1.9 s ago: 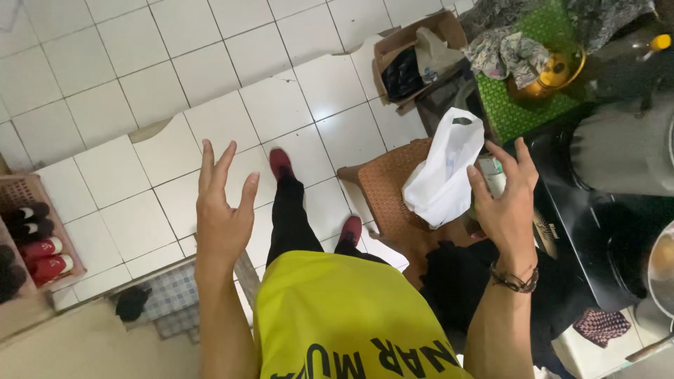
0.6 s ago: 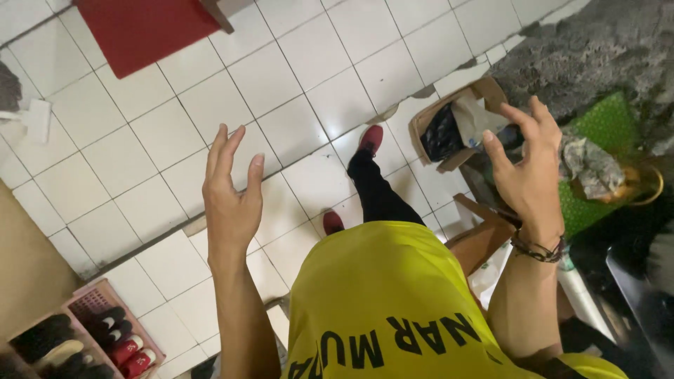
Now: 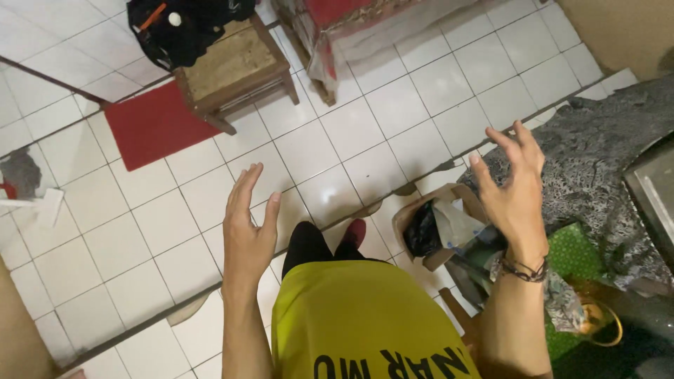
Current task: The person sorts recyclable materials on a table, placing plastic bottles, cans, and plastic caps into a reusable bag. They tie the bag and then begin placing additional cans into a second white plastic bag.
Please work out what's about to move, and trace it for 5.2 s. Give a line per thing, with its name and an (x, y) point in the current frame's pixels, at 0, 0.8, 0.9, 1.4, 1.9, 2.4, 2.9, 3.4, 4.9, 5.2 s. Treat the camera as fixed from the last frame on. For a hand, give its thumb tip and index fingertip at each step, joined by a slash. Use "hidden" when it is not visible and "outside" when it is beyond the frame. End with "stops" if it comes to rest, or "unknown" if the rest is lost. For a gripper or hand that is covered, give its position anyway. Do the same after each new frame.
left hand: (277, 193)/(260, 165) outside outside outside outside outside outside outside outside outside
right hand: (472, 161)/(490, 132) (495, 46)/(507, 30) (512, 29)/(525, 15) outside outside outside outside outside outside outside

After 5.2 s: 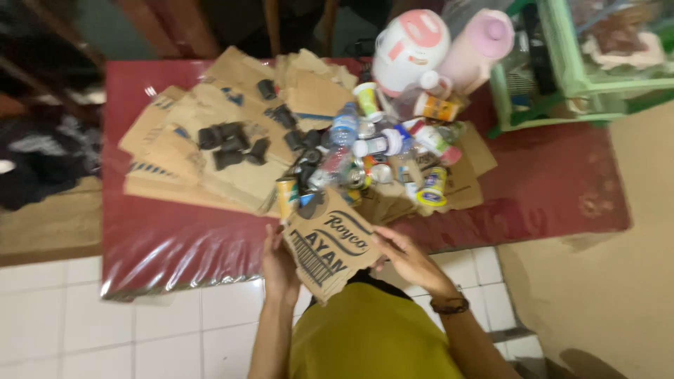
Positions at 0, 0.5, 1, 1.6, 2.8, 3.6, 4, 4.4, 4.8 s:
torn Royco cardboard piece: (330, 242) (372, 232) (427, 200) (481, 180) (484, 166) (484, 166) (484, 166) (484, 166) hidden
clear plastic bottle with blue label: (342, 132) (342, 132) (342, 132) (342, 132) (342, 132) (347, 78) (370, 69) (292, 114) hidden
left hand: (267, 228)/(287, 222) (282, 224)/(293, 227) (281, 220)/(293, 223) (336, 252)/(347, 252) (277, 363)/(294, 350) (232, 353)/(251, 336) (263, 308)/(278, 296) outside/(230, 367) outside
right hand: (375, 239)/(366, 230) (408, 233)/(395, 231) (484, 213)/(467, 208) (502, 217)/(494, 215) (341, 162)/(330, 169) (363, 82)/(348, 96) (388, 79)/(369, 88) (306, 151)/(290, 163) (270, 222)/(264, 230)

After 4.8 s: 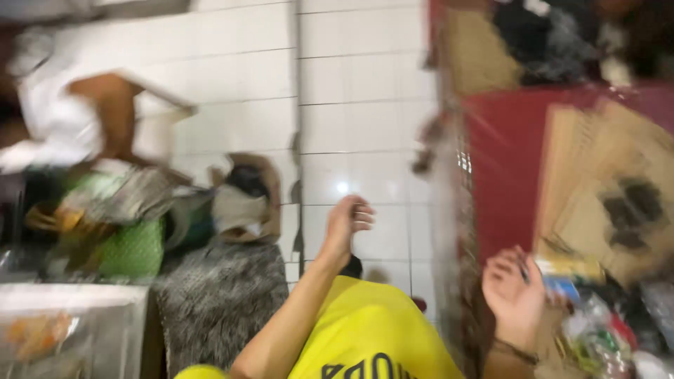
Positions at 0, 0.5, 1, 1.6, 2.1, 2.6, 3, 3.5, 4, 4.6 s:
translucent bag with blue drawstring: (238, 211) (238, 211) (238, 211) (238, 211) (238, 211) (113, 240) (140, 273) outside outside outside
left hand: (352, 198)/(364, 205) (274, 204)/(288, 206) (239, 176)/(246, 172) (181, 237)/(189, 227) (144, 250)/(152, 242) (165, 263)/(173, 254) (134, 317)/(146, 305) outside outside outside
right hand: (530, 257)/(521, 251) (500, 131)/(488, 137) (348, 45)/(342, 54) (189, 82)/(195, 92) (186, 214)/(192, 210) (132, 235)/(141, 239) (160, 248)/(172, 251) (191, 326)/(188, 334) outside outside

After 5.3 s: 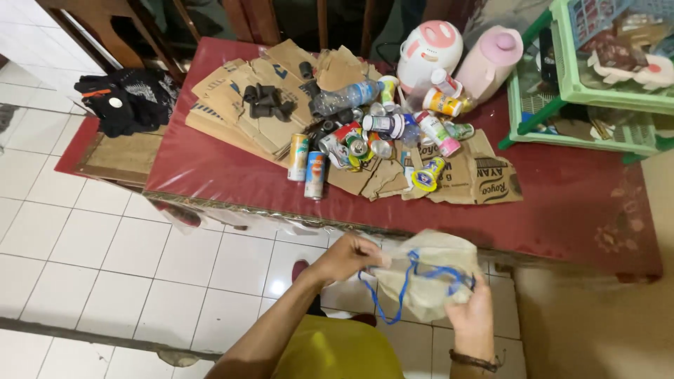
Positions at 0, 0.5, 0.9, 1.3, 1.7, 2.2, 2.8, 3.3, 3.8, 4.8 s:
translucent bag with blue drawstring: (427, 274) (421, 251) (417, 253) (421, 241) (402, 228) (391, 216) (341, 240) (331, 228) (315, 215) (325, 226)
left hand: (384, 257)/(385, 260) (384, 234)/(389, 239) (351, 199)/(365, 200) (353, 209)/(366, 219) (352, 194)/(357, 205) (326, 211)/(314, 155) (284, 160)/(298, 165) (268, 187)/(272, 175) (272, 174)/(266, 162) (359, 151)/(342, 151)
right hand: (470, 263)/(458, 253) (464, 256)/(456, 243) (426, 263)/(415, 250) (435, 213)/(419, 201) (400, 209)/(398, 195) (382, 209)/(385, 197) (336, 212)/(337, 227) (325, 216)/(337, 193) (330, 201)/(343, 173) (469, 142)/(475, 136)

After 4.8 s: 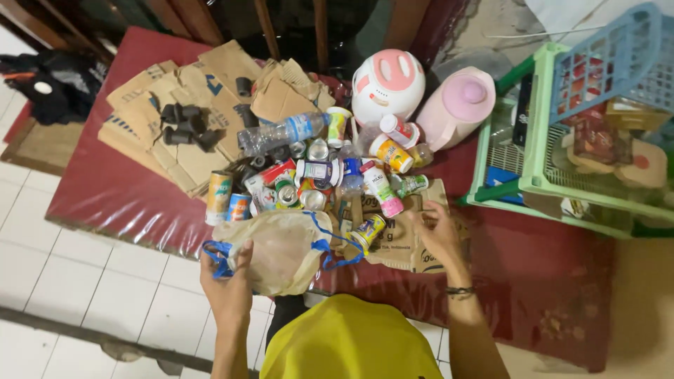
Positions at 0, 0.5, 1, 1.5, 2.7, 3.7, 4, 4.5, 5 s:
translucent bag with blue drawstring: (278, 251) (270, 267) (205, 277) (122, 277) (162, 237) (106, 252) (129, 223) (156, 230) (155, 237)
black plastic cap: hidden hidden hidden hidden (209, 181) (83, 256) (109, 226) hidden hidden
black plastic cap: hidden hidden hidden hidden hidden hidden hidden (220, 164) (149, 230)
left hand: (249, 243)/(233, 238) (244, 259)/(230, 254) (175, 268)/(162, 260) (93, 272)/(84, 273) (131, 222)/(123, 228) (66, 238)/(60, 244) (93, 219)/(90, 218) (118, 224)/(123, 223) (127, 214)/(131, 214)
right hand: (411, 216)/(425, 205) (392, 216)/(425, 196) (346, 224)/(355, 214) (251, 214)/(263, 200) (214, 192)/(229, 173) (239, 184)/(249, 176) (245, 178)/(254, 173) (230, 162)/(236, 154) (158, 235)/(157, 226)

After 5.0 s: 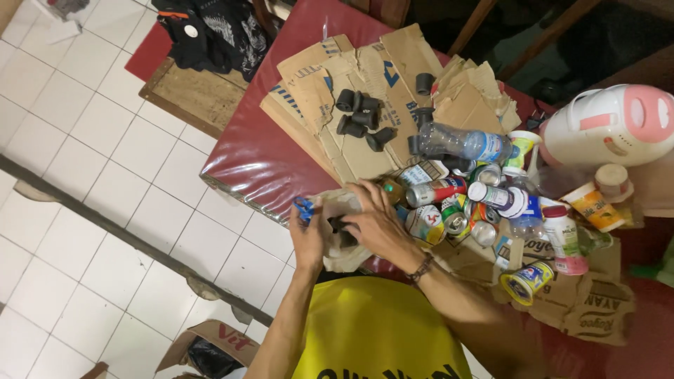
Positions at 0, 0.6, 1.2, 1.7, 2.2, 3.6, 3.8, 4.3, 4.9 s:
translucent bag with blue drawstring: (339, 232) (349, 215) (353, 214) (355, 211) (349, 212) (355, 214) (353, 217) stops
black plastic cap: hidden hidden (442, 148) (442, 148) (442, 148) (440, 164) (446, 167) (358, 207) (352, 207)
black plastic cap: (415, 145) (415, 145) (415, 145) (415, 145) (415, 145) (415, 145) (415, 145) (415, 145) (431, 144)
right hand: (347, 232)/(345, 222) (420, 180)/(424, 176) (456, 160)/(470, 153) (460, 164)/(482, 150) (375, 199)/(376, 191) (433, 174)/(444, 156) (433, 174)/(450, 159) (379, 206)/(385, 184) (421, 149)/(438, 156)

